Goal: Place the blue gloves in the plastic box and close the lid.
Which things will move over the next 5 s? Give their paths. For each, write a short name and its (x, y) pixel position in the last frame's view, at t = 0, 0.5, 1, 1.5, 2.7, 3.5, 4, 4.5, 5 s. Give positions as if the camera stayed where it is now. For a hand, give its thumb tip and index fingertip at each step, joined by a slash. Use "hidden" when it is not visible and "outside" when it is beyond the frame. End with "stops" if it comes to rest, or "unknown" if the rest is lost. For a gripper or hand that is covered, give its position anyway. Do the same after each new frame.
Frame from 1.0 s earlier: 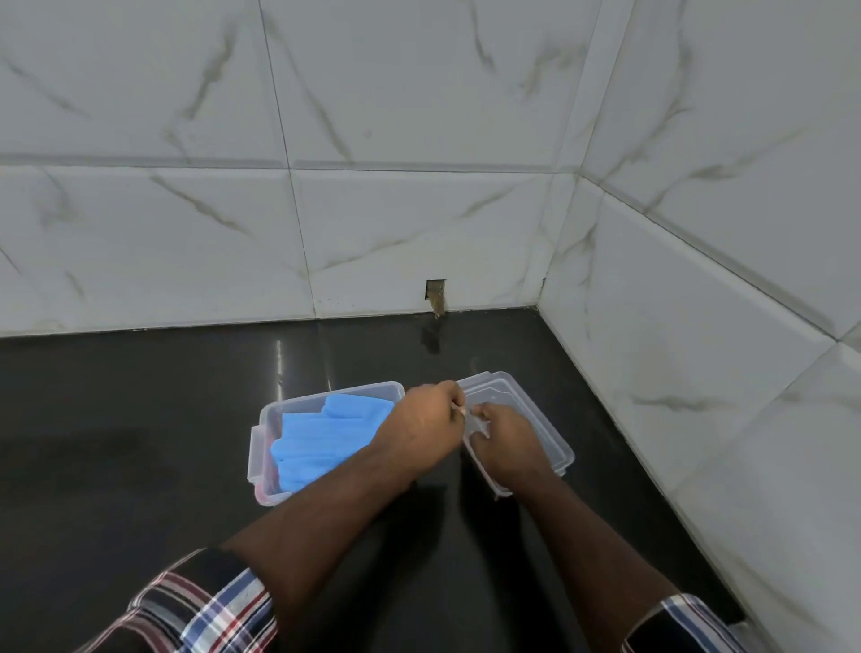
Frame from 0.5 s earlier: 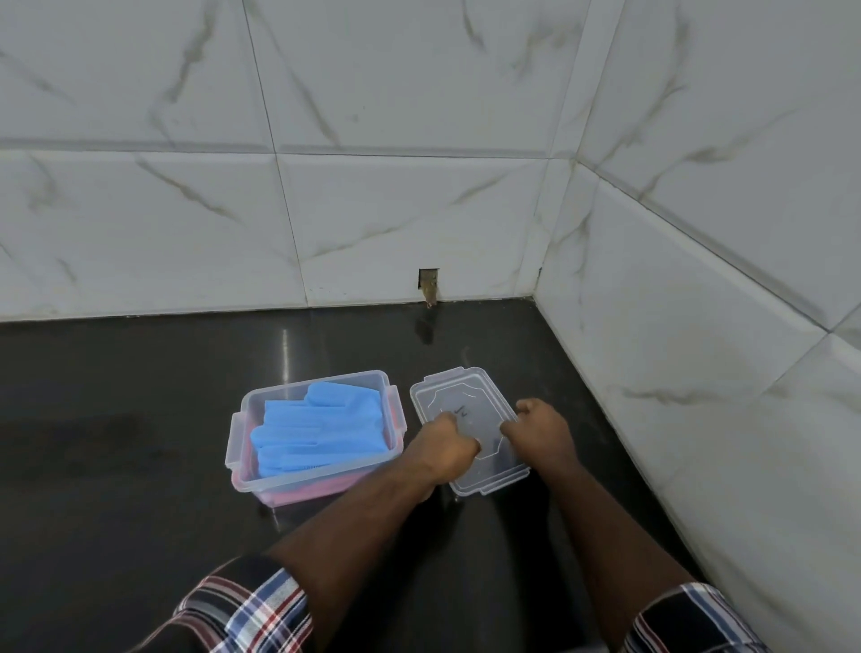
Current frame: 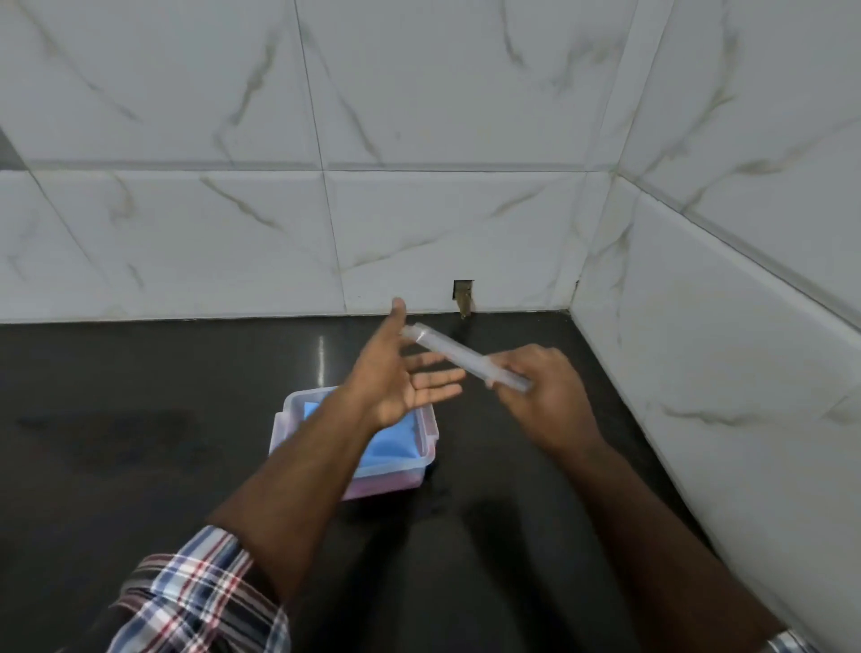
clear plastic lid: (468, 358) (362, 381) (355, 419) (359, 421) (360, 426) (356, 428) (353, 429) (349, 423) (340, 365)
clear plastic box with blue gloves: (357, 442) (357, 442) (357, 442) (357, 442) (357, 442) (357, 442) (351, 439) (346, 433) (338, 374)
left hand: (412, 306)/(437, 341) (307, 383)/(312, 366) (285, 410)/(294, 429) (313, 397)/(299, 369) (328, 411)/(313, 375) (354, 416)/(342, 381) (347, 454)/(344, 415) (319, 498)/(321, 449) (320, 425)/(313, 378)
right hand: (492, 380)/(484, 365) (441, 384)/(437, 373) (428, 419)/(420, 411) (398, 390)/(407, 362) (398, 402)/(408, 373) (368, 410)/(377, 377) (368, 461)/(373, 443) (398, 476)/(380, 459) (376, 402)/(358, 382)

